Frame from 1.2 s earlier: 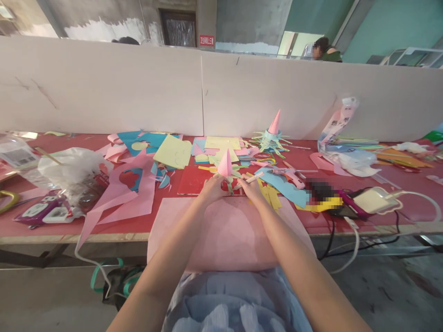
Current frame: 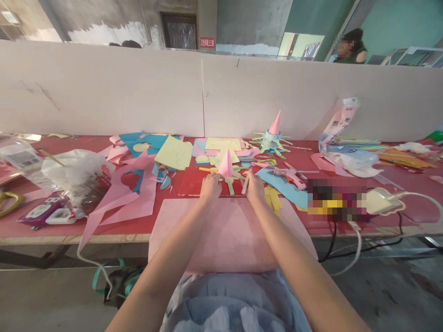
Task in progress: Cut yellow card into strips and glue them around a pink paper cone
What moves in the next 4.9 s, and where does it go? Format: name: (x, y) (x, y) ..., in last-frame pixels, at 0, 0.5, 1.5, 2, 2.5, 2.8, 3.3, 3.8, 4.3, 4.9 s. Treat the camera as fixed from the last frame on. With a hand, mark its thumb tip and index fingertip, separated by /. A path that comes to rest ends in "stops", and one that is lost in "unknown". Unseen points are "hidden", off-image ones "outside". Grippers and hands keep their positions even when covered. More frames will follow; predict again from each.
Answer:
white pen-shaped craft tool: (246, 184) (247, 184) (253, 189) (259, 185) (255, 181) (254, 181) (254, 181) (256, 179) stops
left hand: (216, 183)/(225, 180) (217, 184)/(225, 182) (218, 184)/(226, 178) (230, 187)/(229, 183) (232, 192)/(230, 188) (233, 192)/(230, 187) (233, 193)/(230, 188) (231, 196)/(232, 188) (231, 197)/(231, 194) (231, 196)/(232, 195)
right hand: (243, 180)/(242, 175) (244, 178)/(243, 174) (241, 177)/(237, 183) (244, 174)/(244, 182) (238, 175)/(240, 182) (237, 176)/(240, 183) (237, 177)/(239, 183) (240, 176)/(242, 183) (238, 177)/(241, 184) (242, 176)/(245, 184)

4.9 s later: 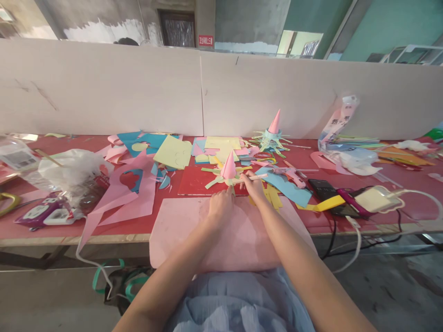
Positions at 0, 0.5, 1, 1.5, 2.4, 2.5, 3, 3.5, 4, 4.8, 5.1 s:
left hand: (231, 196)/(232, 194) (231, 197)/(232, 199) (231, 197)/(232, 199) (231, 195)/(231, 195) (229, 198)/(229, 195) (229, 198)/(229, 194) (229, 198)/(230, 192) (227, 202)/(229, 193) (228, 202)/(229, 193) (229, 203)/(231, 197) (228, 204)/(230, 203)

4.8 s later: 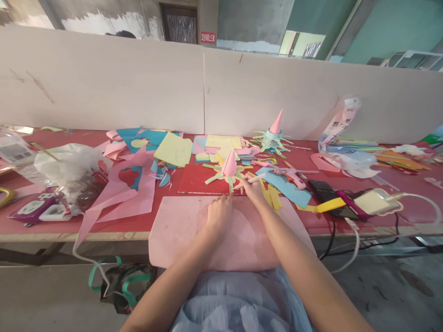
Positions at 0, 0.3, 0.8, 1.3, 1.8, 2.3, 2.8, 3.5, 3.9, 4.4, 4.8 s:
white pen-shaped craft tool: (257, 178) (255, 179) (260, 178) (252, 182) (247, 185) (248, 187) (249, 188) (256, 177) stops
left hand: (229, 202)/(231, 197) (228, 203)/(231, 202) (229, 203)/(232, 200) (240, 203)/(237, 190) (241, 204)/(240, 191) (235, 197)/(233, 201) (232, 197)/(232, 200) (239, 204)/(238, 193) stops
right hand: (241, 179)/(244, 186) (239, 180)/(243, 187) (245, 176)/(248, 183) (249, 176)/(248, 174) (242, 180)/(242, 176) (240, 178)/(238, 178) (240, 178)/(238, 178) (240, 172)/(243, 179) stops

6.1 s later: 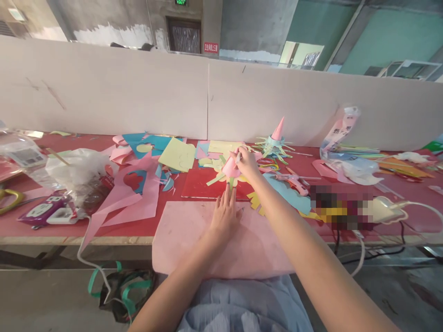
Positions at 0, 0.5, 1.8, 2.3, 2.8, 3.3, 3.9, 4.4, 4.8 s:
white pen-shaped craft tool: (240, 156) (239, 161) (253, 181) (255, 181) (256, 184) (256, 185) (260, 185) (255, 185) (255, 185)
left hand: (240, 209)/(236, 189) (240, 209)/(236, 194) (240, 207)/(236, 195) stops
right hand: (229, 152)/(236, 157) (231, 159)/(233, 160) (237, 180)/(241, 188) (240, 180)/(242, 187) (240, 181)/(242, 189) (239, 182)/(241, 190) (246, 177)/(241, 185) (237, 183)/(241, 191) unknown

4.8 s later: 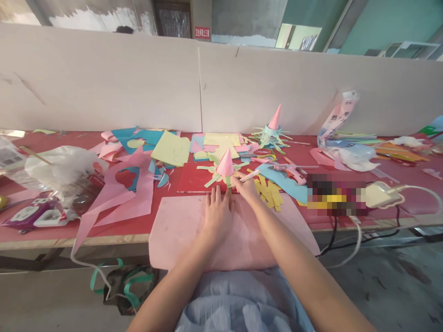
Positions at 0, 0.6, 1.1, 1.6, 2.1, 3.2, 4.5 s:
white pen-shaped craft tool: (252, 177) (252, 178) (239, 177) (240, 178) (248, 177) (249, 174) (245, 179)

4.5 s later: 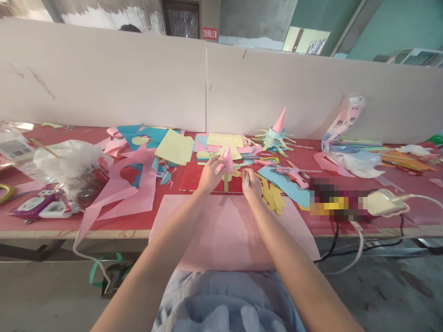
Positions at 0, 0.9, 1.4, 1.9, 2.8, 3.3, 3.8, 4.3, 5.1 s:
left hand: (223, 167)/(227, 163) (226, 172)/(228, 164) (227, 168)/(228, 158) (219, 164)/(223, 160) (210, 161)/(213, 168) (210, 161)/(213, 169) (221, 163)/(224, 162) (199, 156)/(208, 157) (208, 158)/(215, 165)
right hand: (244, 173)/(241, 172) (240, 173)/(237, 172) (248, 172)/(248, 166) (244, 173)/(244, 167) (241, 171)/(238, 172) (242, 169)/(236, 172) (241, 171)/(237, 175) (243, 170)/(237, 173) (238, 171)/(235, 178)

